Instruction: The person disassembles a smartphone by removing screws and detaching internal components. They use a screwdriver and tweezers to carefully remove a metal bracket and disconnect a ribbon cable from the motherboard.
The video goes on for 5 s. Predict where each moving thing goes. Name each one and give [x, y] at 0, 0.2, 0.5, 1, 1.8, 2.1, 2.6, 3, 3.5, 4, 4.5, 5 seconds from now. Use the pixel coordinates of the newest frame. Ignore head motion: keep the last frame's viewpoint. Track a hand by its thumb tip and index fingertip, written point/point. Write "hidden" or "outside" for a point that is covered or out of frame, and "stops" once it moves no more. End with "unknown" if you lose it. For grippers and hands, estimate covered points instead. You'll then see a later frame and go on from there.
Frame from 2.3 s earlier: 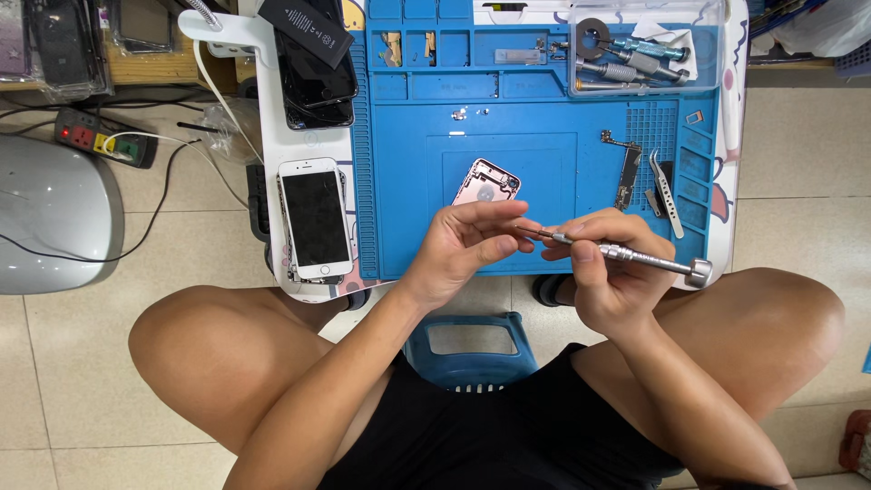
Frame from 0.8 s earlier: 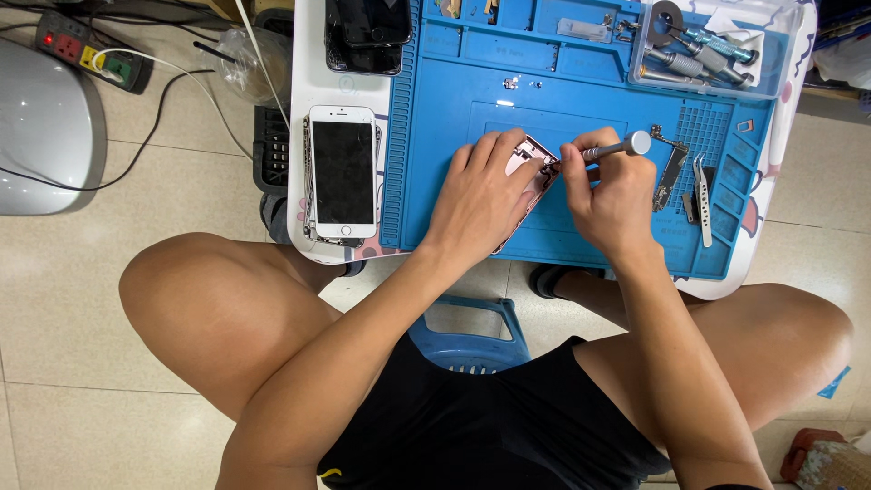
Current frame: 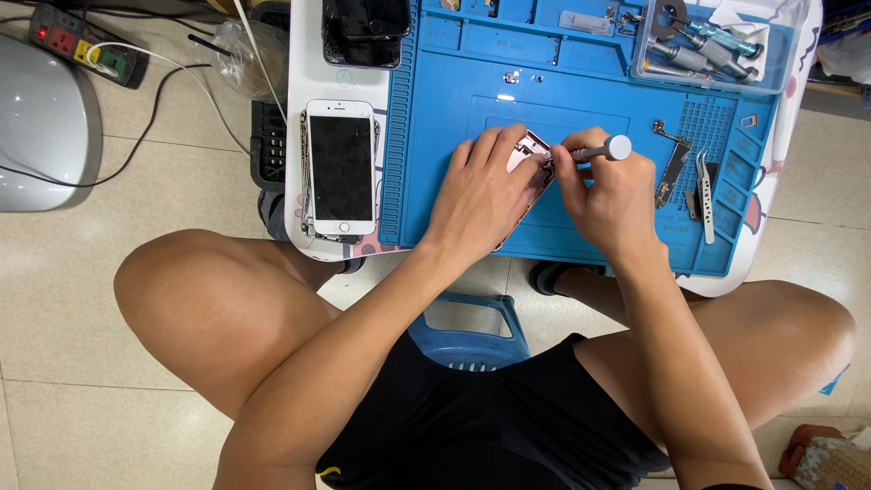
silver precision screwdriver: [589, 154] [591, 151] [588, 154] [583, 149] [609, 150] [582, 144] [585, 115] [574, 120] [579, 127] [579, 131] [590, 142] [763, 83]
left hand: [531, 189]/[539, 165] [530, 190]/[536, 163] [530, 187]/[532, 169] [531, 184]/[539, 155] [531, 182]/[539, 159] [537, 174]/[535, 162] [535, 174]/[535, 160] [538, 170]/[535, 160] [540, 172]/[538, 159] [537, 176]/[534, 154] [541, 174]/[537, 158] [532, 185]/[549, 155]
right hand: [557, 146]/[567, 156] [554, 145]/[564, 153] [554, 147]/[560, 127] [561, 144]/[610, 117] [566, 140]/[608, 149] [592, 132]/[583, 140] [589, 121]/[584, 130] [577, 124]/[577, 132] [576, 122]/[580, 138] [575, 122]/[578, 137] [575, 128]/[586, 123] [758, 75]/[751, 85]

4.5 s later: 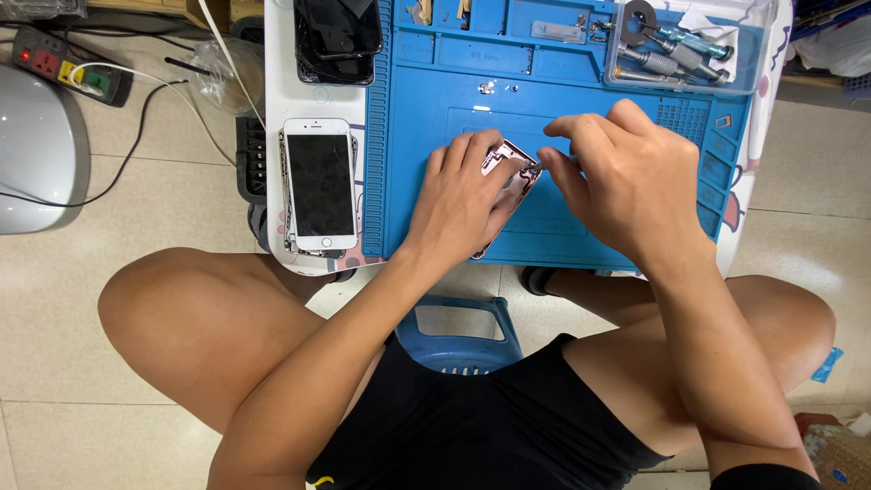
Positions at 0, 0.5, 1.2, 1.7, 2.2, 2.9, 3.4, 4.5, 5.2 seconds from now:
pink phone rear housing: [505, 185] [506, 188] [507, 186] [507, 182] [532, 250] [593, 347] [586, 350] [581, 351] [573, 327]
silver precision screwdriver: [544, 165] [694, 107] [743, 35] [744, 28] stops
left hand: [519, 183]/[515, 168] [512, 193]/[527, 163] [540, 206]/[525, 160] [506, 202]/[522, 165] [562, 278]/[552, 208] [589, 386]/[592, 281] [590, 388]/[588, 277] [591, 385]/[592, 281] [562, 329]/[577, 249]
right hand: [549, 138]/[559, 133] [721, 83]/[716, 92] [733, 47]/[729, 31] [746, 24]/[731, 11] [558, 236]/[546, 222] [597, 279]/[568, 292] [583, 276]/[561, 293] [583, 272]/[566, 305] [581, 251]/[568, 283]

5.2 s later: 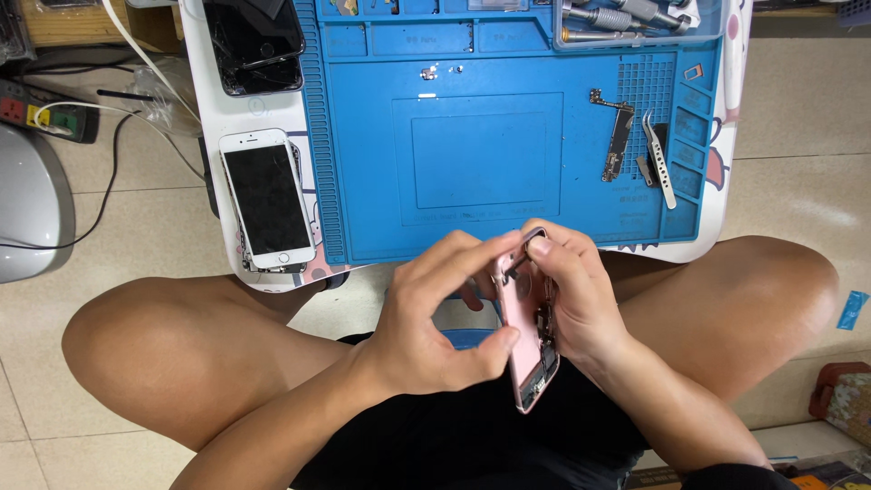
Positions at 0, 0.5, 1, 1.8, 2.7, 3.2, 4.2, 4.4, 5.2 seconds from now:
pink phone rear housing: [527, 321] [500, 301] [476, 299] [461, 323] [465, 304] [486, 213] [485, 185] stops
left hand: [513, 326]/[515, 238] [477, 261]/[487, 218] [484, 254]/[476, 232] [479, 242]/[475, 234] [476, 242]/[469, 230] [469, 183]/[465, 163] [479, 158]/[460, 120] [478, 163]/[474, 141] [478, 167]/[472, 144]
right hand: [531, 238]/[525, 273] [538, 236]/[494, 239] [514, 246]/[466, 239] [502, 289]/[497, 324] [496, 279]/[489, 308] [515, 187]/[501, 170] [611, 159]/[633, 102] [612, 161]/[632, 102] [612, 166]/[642, 113]

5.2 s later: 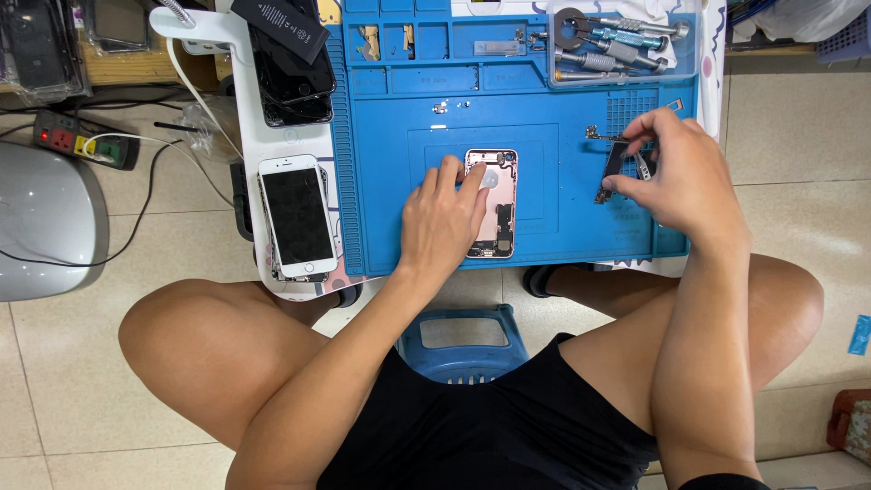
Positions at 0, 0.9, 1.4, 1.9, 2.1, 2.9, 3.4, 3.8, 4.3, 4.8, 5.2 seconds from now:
black phone motherboard: [614, 163] [509, 182] [505, 200] [501, 200] [501, 199] [500, 189] [501, 189] [500, 189] [501, 199] [502, 199] [500, 206]
left hand: [484, 188]/[479, 168] [497, 216]/[478, 169] [488, 214]/[477, 176] [489, 213]/[478, 174] [493, 212]/[477, 171] [490, 212]/[477, 171] [489, 214]/[476, 175] [494, 216]/[476, 177] [480, 174]/[482, 167] [489, 175]/[480, 167] [488, 169]/[481, 169]
right hand: [604, 188]/[629, 141] [523, 173]/[521, 148] [521, 189]/[516, 166] [515, 186]/[511, 166] [513, 183]/[511, 165] [490, 196]/[507, 159] [494, 195]/[511, 176] [494, 198]/[509, 163] [511, 181]/[519, 159] [520, 166]/[513, 158] [495, 180]/[506, 166]

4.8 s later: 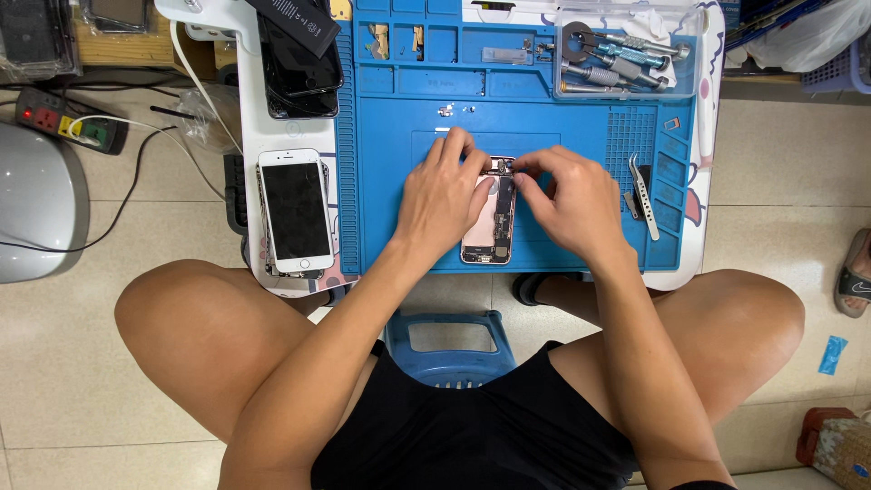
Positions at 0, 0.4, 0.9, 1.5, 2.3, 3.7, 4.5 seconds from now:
silver precision screwdriver: [645, 45] [645, 45] [645, 45] [645, 45] [647, 42] [589, 119] [549, 147]
black phone motherboard: [505, 204] [503, 211] [516, 202] [617, 176] [616, 162] stops
left hand: [491, 180]/[483, 171] [490, 174]/[483, 173] [504, 174]/[499, 154] [500, 185]/[497, 166] stops
right hand: [523, 173]/[516, 165] [497, 185]/[509, 172] [515, 183]/[523, 167] [621, 153]/[632, 150] [682, 57]/[673, 41] [576, 123]/[583, 127] [531, 148]/[534, 155]

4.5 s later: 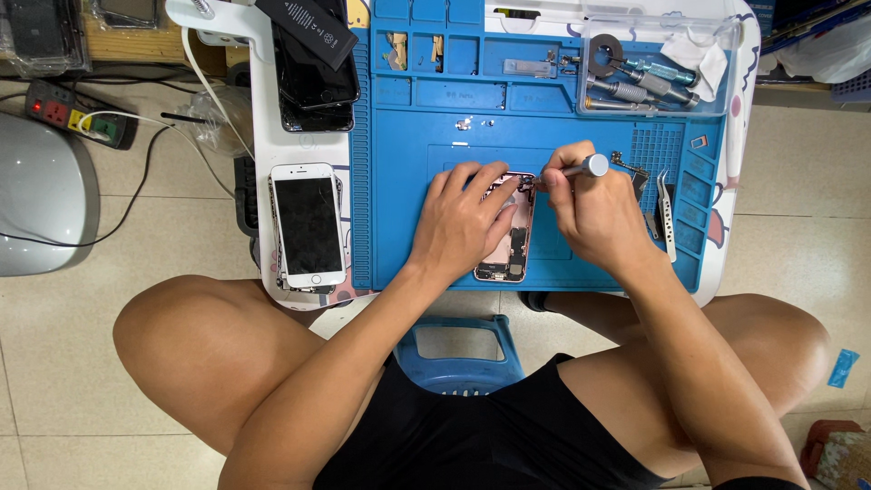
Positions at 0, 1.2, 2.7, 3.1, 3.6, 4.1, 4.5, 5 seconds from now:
silver precision screwdriver: [572, 170] [560, 187] [542, 193] [552, 193] [559, 191] [615, 138] [617, 135] [624, 135]
left hand: [513, 205]/[514, 184] [511, 206]/[513, 186] [513, 206]/[512, 184] [514, 206]/[515, 184] [513, 206]/[513, 183] [511, 204]/[514, 178] [533, 190]/[528, 147] [553, 203]/[542, 150]
right hand: [551, 169]/[554, 176] [536, 178]/[540, 184] [552, 186]/[553, 177] [554, 188]/[551, 176] [556, 188]/[558, 176] [622, 126]/[634, 113] [626, 120]/[636, 108] [635, 123]/[646, 107]

